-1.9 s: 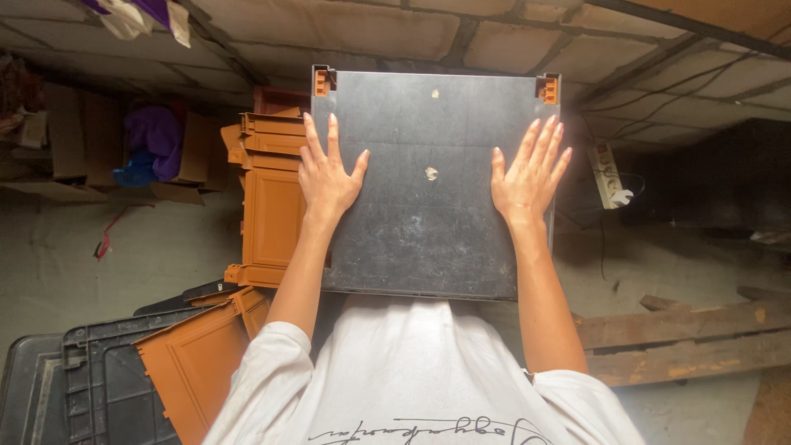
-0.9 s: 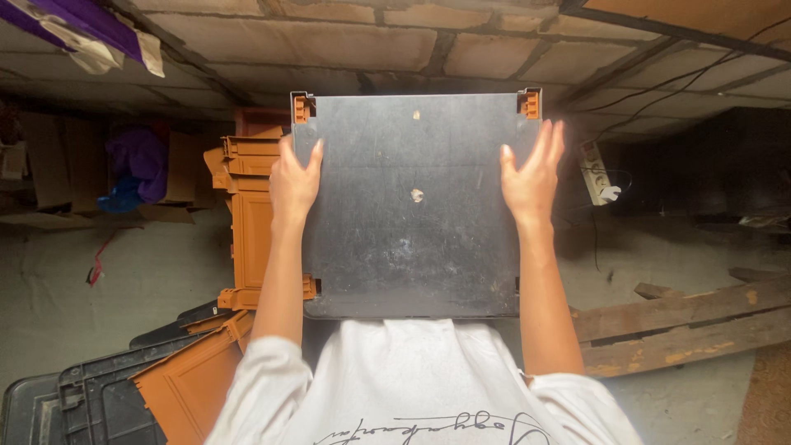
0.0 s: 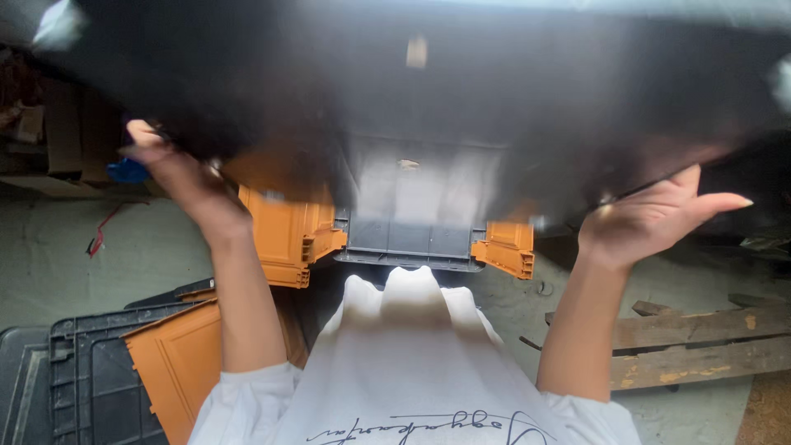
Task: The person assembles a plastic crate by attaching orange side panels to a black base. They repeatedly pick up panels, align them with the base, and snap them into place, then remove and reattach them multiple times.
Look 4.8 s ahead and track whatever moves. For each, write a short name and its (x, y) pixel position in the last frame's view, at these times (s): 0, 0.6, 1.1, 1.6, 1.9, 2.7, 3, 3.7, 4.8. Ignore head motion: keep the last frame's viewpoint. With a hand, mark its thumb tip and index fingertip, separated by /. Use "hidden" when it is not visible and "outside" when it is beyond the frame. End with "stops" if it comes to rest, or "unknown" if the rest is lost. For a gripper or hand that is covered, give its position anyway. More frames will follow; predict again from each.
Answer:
black square ribbed plastic base panel: (410, 124) (412, 193) (427, 188) (423, 181) (424, 183) (427, 187) (424, 180) (424, 178) (426, 170)
left hand: (134, 156)/(140, 111) (270, 193)/(254, 126) (319, 171)/(304, 131) (315, 165)/(303, 128) (305, 153)/(304, 130) (313, 161)/(309, 139) (311, 153)/(309, 131) (348, 157)/(340, 120) (432, 173)/(415, 130)
right hand: (731, 201)/(652, 125) (556, 166)/(548, 140) (550, 167)/(550, 141) (547, 158)/(543, 130) (549, 159)/(544, 136) (561, 155)/(554, 137) (555, 154)/(551, 142) (510, 172)/(536, 139) (456, 180)/(470, 146)

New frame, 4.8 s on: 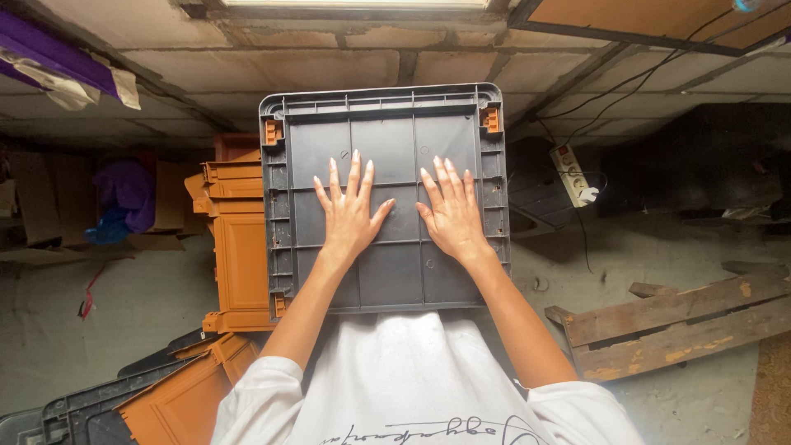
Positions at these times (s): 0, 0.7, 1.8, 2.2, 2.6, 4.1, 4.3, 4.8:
black square ribbed plastic base panel: (386, 201) (384, 202) (367, 208) (374, 214) (386, 217) (367, 210) (373, 209) (383, 206)
left hand: (393, 202)/(369, 163) (403, 264)/(389, 209) (407, 295)/(377, 245) (402, 287)/(381, 252) (470, 320)/(452, 289) (369, 168)/(347, 133) (346, 156)/(308, 123) (359, 156)/(321, 120)
right hand: (417, 207)/(425, 172) (430, 269)/(435, 210) (478, 238)/(470, 234) (491, 260)/(484, 243) (497, 276)/(481, 259) (470, 156)/(483, 106) (431, 122)/(443, 74) (446, 116)/(457, 71)

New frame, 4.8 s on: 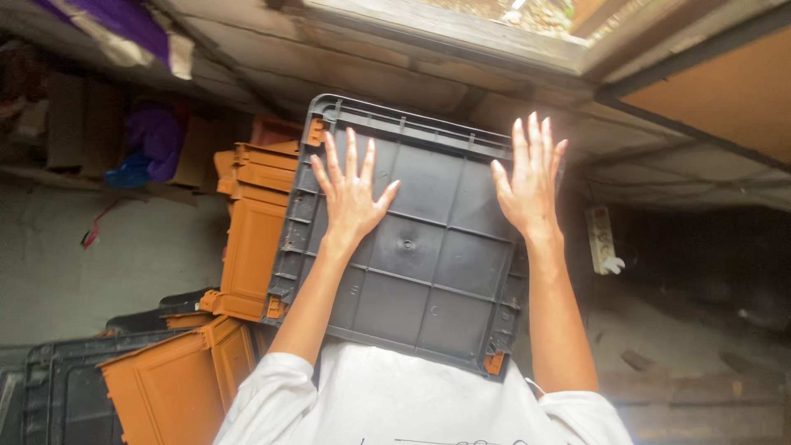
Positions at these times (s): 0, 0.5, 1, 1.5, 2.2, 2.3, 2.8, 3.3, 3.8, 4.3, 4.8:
black square ribbed plastic base panel: (409, 239) (404, 234) (400, 228) (402, 226) (403, 225) (403, 224) (433, 220) stops
left hand: (398, 183)/(370, 138) (508, 266)/(500, 213) (502, 260)/(501, 214) (494, 270)/(493, 228) (484, 304)/(488, 261) (483, 304)/(487, 259) (437, 353)/(432, 338) outside/(402, 440) outside outside outside
right hand: (497, 167)/(523, 126) (537, 213)/(533, 215) (532, 224)/(529, 227) (517, 263)/(516, 253) (506, 284)/(507, 268) (507, 281)/(508, 264) (511, 354)/(513, 321) (486, 422)/(477, 416) outside outside outside

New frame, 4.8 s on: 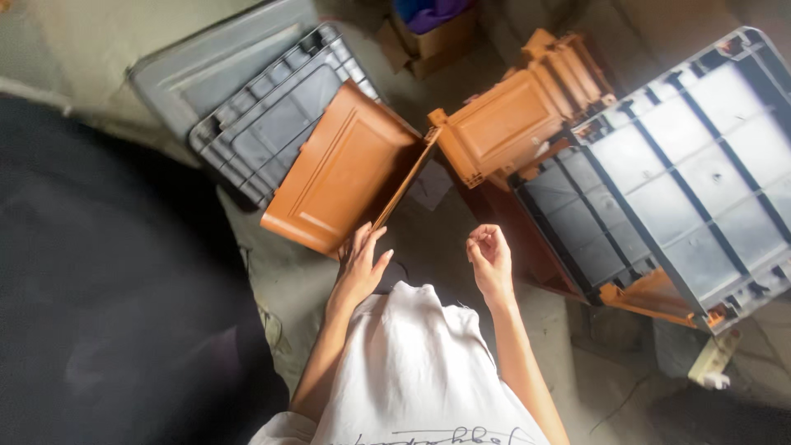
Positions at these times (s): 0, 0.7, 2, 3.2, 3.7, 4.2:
orange side panel with white sticker: (501, 121) (482, 72) outside (661, 403) (734, 419) outside
left hand: (388, 254)/(381, 229) (443, 137)/(427, 136) (385, 47)/(391, 42) (539, 226)/(550, 227) (585, 245)/(601, 243) (669, 222)/(680, 216)
right hand: (469, 240)/(473, 236) (488, 193)/(497, 187) (565, 126)/(599, 117) outside/(629, 434) outside/(789, 432) outside

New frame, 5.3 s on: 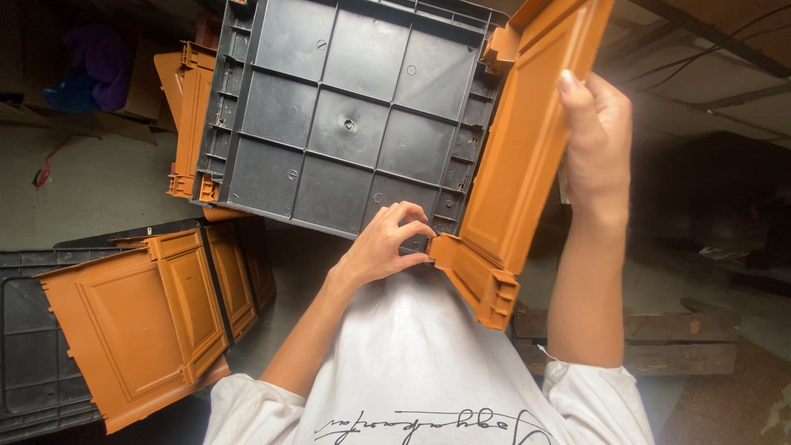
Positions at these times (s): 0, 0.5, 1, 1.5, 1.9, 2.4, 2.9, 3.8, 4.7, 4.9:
orange side panel with white sticker: (525, 155) (520, 156) (530, 158) (516, 151) (517, 146) (517, 144) (519, 132) (531, 94) (519, 96) (512, 99)
left hand: (427, 263)/(428, 236) (427, 269)/(428, 238) (421, 267)/(429, 239) (422, 264)/(426, 241) (422, 263)/(429, 239) (423, 261)/(431, 238) (418, 219)/(429, 199) (496, 28)/outside (493, 48)/outside (494, 46)/outside
right hand: (570, 78)/(540, 77) (568, 89)/(537, 97) (583, 106)/(577, 130) (565, 88)/(556, 113) (560, 87)/(553, 113) (562, 89)/(558, 116) (558, 85)/(555, 107) (568, 56)/(578, 47) (563, 70)/(560, 77) (553, 79)/(554, 94)

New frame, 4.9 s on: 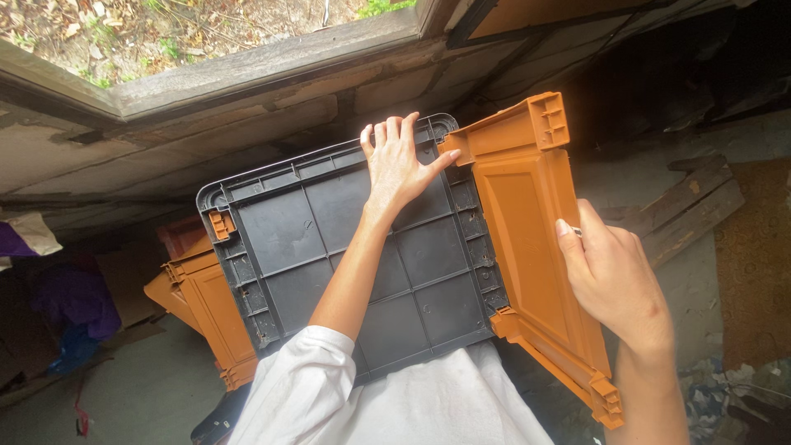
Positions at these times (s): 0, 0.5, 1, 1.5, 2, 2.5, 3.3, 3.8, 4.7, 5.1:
orange side panel with white sticker: (529, 247) (529, 241) (517, 244) (529, 245) (523, 245) (535, 253) (534, 244) (529, 271) (226, 370) outside
left hand: (457, 155)/(414, 113) (459, 153)/(414, 114) (457, 152)/(413, 114) (457, 157)/(414, 116) (456, 149)/(415, 111) (459, 150)/(419, 114) (318, 288)/(282, 270) (435, 332)/(414, 296) outside outside
right hand: (561, 223)/(562, 223) (560, 224)/(554, 215) (545, 230)/(543, 203) (564, 226)/(552, 204) (550, 223)/(541, 206) (559, 219)/(553, 195) (616, 274)/(569, 249) (578, 293)/(581, 290) (339, 396)/(316, 379) (402, 366)/(382, 353)

